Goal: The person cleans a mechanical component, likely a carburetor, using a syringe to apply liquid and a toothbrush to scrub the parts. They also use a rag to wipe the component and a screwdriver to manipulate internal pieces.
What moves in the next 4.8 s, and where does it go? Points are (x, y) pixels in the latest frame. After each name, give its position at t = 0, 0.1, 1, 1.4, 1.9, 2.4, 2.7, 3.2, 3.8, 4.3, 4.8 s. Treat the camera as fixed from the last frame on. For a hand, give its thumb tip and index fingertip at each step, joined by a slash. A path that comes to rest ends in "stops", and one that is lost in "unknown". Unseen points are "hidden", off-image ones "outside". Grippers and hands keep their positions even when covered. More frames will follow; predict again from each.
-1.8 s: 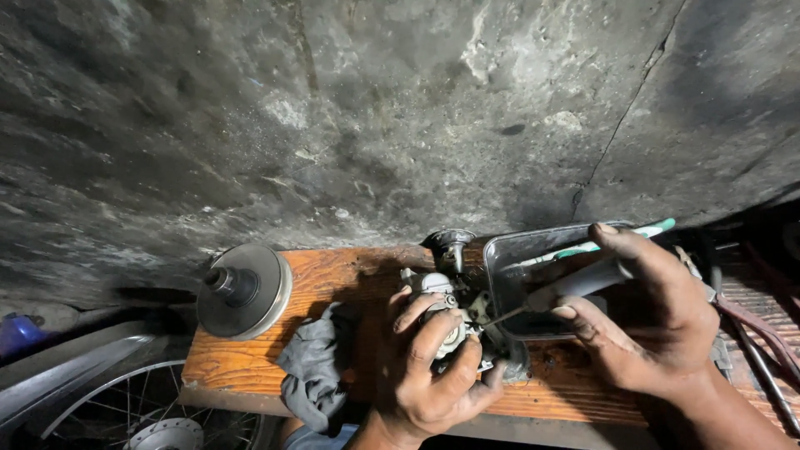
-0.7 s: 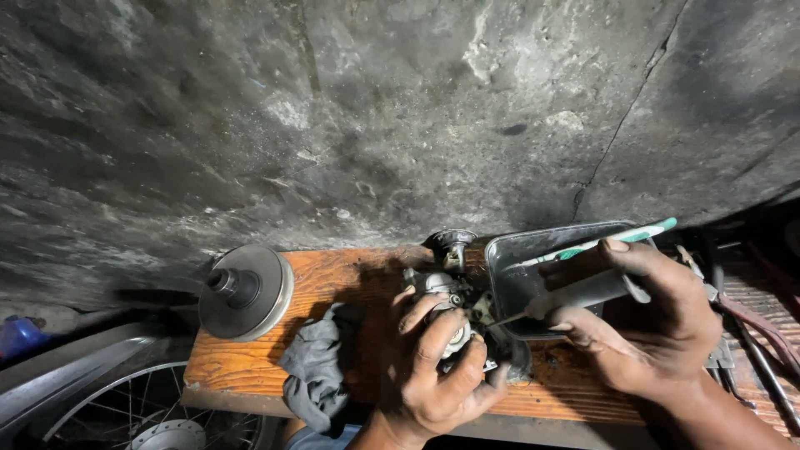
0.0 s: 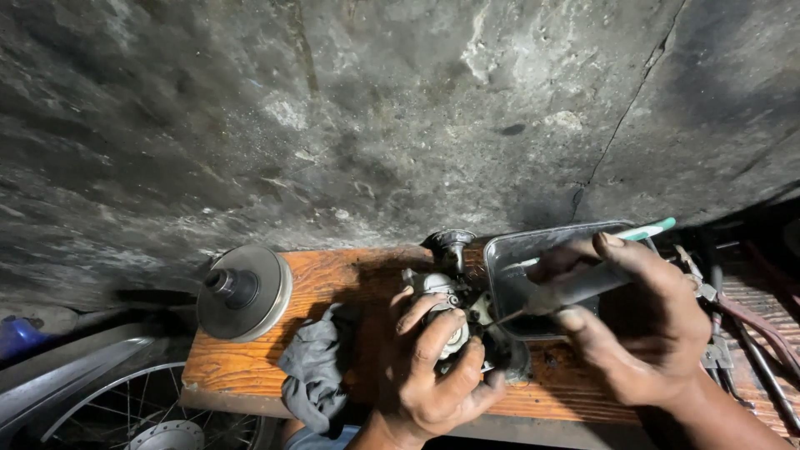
right hand: (567, 315)/(605, 246) (569, 309)/(604, 239) (579, 311)/(599, 245) (554, 320)/(623, 258) (552, 315)/(618, 248) (564, 309)/(610, 243) (578, 312)/(603, 231) (566, 304)/(599, 235) (568, 303)/(607, 237) (580, 316)/(600, 238) (568, 319)/(585, 237)

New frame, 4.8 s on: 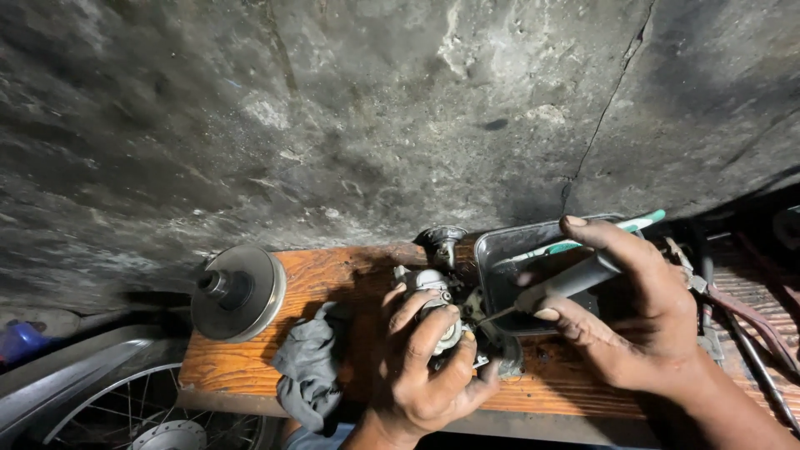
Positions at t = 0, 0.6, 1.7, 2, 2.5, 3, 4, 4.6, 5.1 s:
metal carburetor: (441, 318) (440, 317) (442, 318) (439, 320) (438, 321) (440, 321) (446, 326) (449, 325) (457, 324)
gray-handled screwdriver: (562, 284) (562, 286) (570, 286) (560, 282) (559, 278) (586, 271) (555, 293) (558, 291) (566, 288)
left hand: (497, 359)/(467, 336) (495, 355)/(466, 340) (497, 357)/(468, 338) (493, 361)/(463, 339) (494, 360)/(463, 340) (498, 365)/(465, 343) (490, 369)/(437, 295) (462, 363)/(422, 281) (470, 363)/(429, 290)
right hand: (553, 314)/(569, 231) (536, 316)/(608, 218) (549, 318)/(598, 245) (544, 317)/(588, 236) (536, 304)/(589, 227) (577, 292)/(663, 213) (538, 327)/(585, 263) (536, 317)/(586, 264) (546, 303)/(591, 257)

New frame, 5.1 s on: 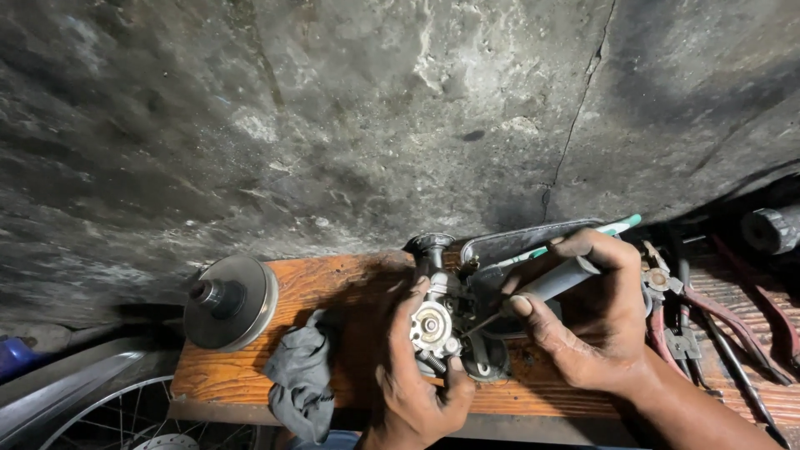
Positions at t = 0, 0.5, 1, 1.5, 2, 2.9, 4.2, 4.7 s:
metal carburetor: (440, 325) (438, 323) (435, 322) (432, 313) (435, 312) (438, 312) (400, 321) (369, 319)
gray-handled screwdriver: (540, 288) (537, 282) (536, 308) (514, 355) (499, 360) (493, 388) (554, 278) (525, 269)
left hand: (453, 363)/(412, 293) (448, 353)/(414, 292) (450, 356)/(408, 296) (458, 365)/(411, 289) (448, 361)/(412, 294) (453, 363)/(420, 296) (412, 337)/(365, 297) (366, 332)/(330, 301)
right hand: (523, 302)/(563, 257) (520, 294)/(559, 248) (520, 330)/(568, 282) (509, 383)/(541, 366) (504, 397)/(505, 362) (529, 397)/(453, 364) (546, 314)/(532, 240) (542, 305)/(523, 239)

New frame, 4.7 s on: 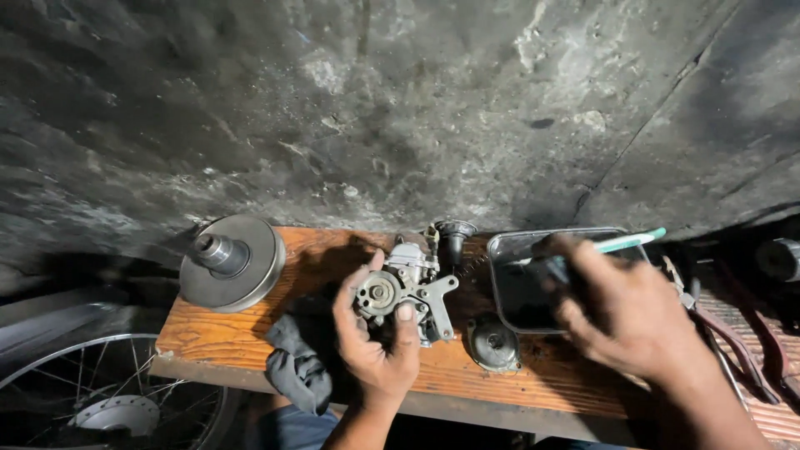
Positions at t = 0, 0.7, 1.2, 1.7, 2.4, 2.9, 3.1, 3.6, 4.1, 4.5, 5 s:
metal carburetor: (405, 295) (388, 301) (379, 303) (376, 303) (397, 308) (409, 299) (409, 298) (419, 303) (418, 310) stops
gray-handled screwdriver: (554, 269) hidden hidden hidden (581, 272) hidden hidden hidden hidden hidden hidden
left hand: (401, 308)/(365, 271) (382, 317)/(351, 282) (370, 315)/(341, 280) (372, 313)/(345, 279) (369, 334)/(360, 293) (382, 327)/(385, 284) (376, 324)/(378, 281) (386, 295)/(390, 270) (394, 292)/(394, 261) (406, 291)/(404, 277) (398, 303)/(404, 292)
right hand: (567, 305)/(555, 239) (483, 298)/(497, 302) (477, 282)/(487, 271) (480, 281)/(489, 276) (469, 302)/(482, 267) (439, 324)/(430, 307) (431, 305)/(429, 291) (420, 286)/(413, 270) (435, 286)/(417, 265) (434, 284)/(430, 270) (448, 302)/(438, 281)

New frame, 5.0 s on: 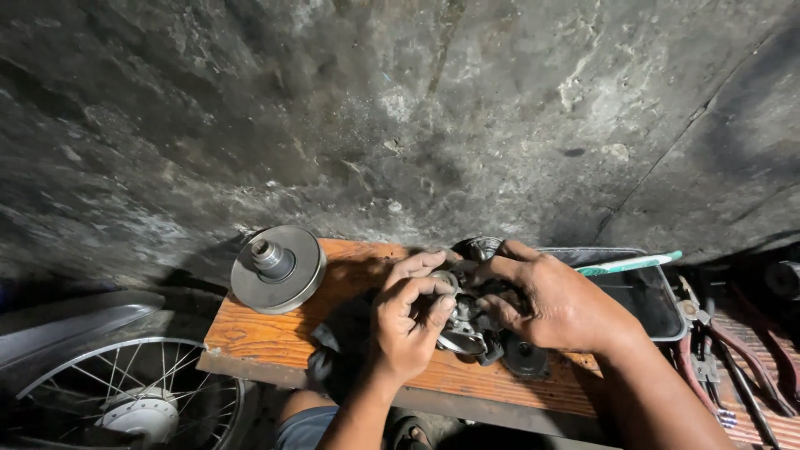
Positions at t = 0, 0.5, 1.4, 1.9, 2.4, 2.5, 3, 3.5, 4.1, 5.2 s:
metal carburetor: (462, 309) (475, 305) (478, 315) (472, 320) (475, 319) (487, 319) (504, 314) stops
gray-handled screwdriver: hidden hidden hidden hidden (583, 226) (594, 221) (593, 261) (585, 264) (581, 267) (563, 320)
left hand: (448, 298)/(449, 291) (460, 308)/(459, 300) (467, 329)/(468, 318) (463, 341)/(452, 283) (461, 322)/(450, 279) (479, 332)/(462, 280) (508, 346)/(482, 281) (467, 327)/(479, 281) (470, 327)/(472, 287) (506, 348)/(480, 286)
right hand: (485, 304)/(475, 286) (500, 309)/(494, 290) (521, 333)/(509, 305) (526, 333)/(518, 310) (599, 250)/(560, 199) (599, 225)/(589, 178) (635, 254)/(647, 216) (620, 257)/(634, 221) (615, 266)/(629, 230) (556, 338)/(572, 291)

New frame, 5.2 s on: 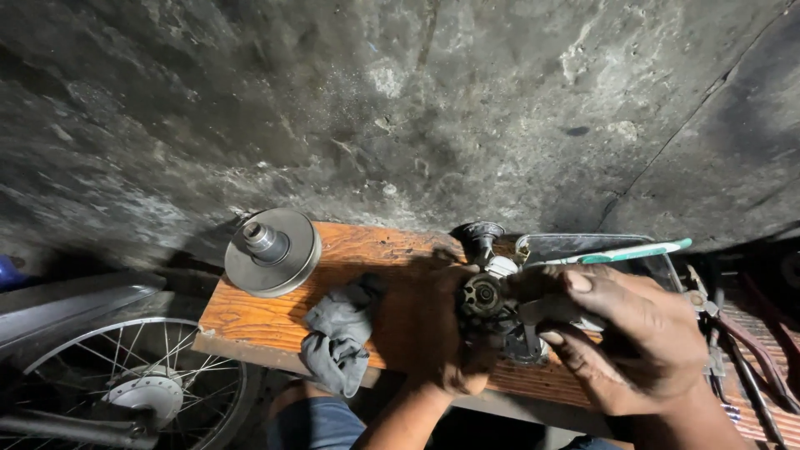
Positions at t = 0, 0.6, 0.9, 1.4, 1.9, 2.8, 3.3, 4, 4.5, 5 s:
metal carburetor: (491, 305) (493, 305) (453, 287) (447, 273) (461, 270) (453, 270) stops
gray-handled screwdriver: (559, 311) (566, 308) (571, 285) (564, 282) (580, 275) (571, 282) stops
left hand: (498, 339)/(474, 274) (522, 336)/(480, 279) (472, 312)/(438, 258) (477, 291)/(450, 247) (488, 289)/(471, 247) (473, 291)/(459, 249) stops
right hand: (551, 330)/(569, 280) (544, 324)/(568, 276) (557, 313)/(595, 267) (561, 298)/(575, 281) (577, 293)/(584, 275) (586, 294)/(582, 278) (591, 289)/(595, 262) (594, 281)/(600, 272) (589, 285)/(613, 287) (593, 290)/(595, 279)

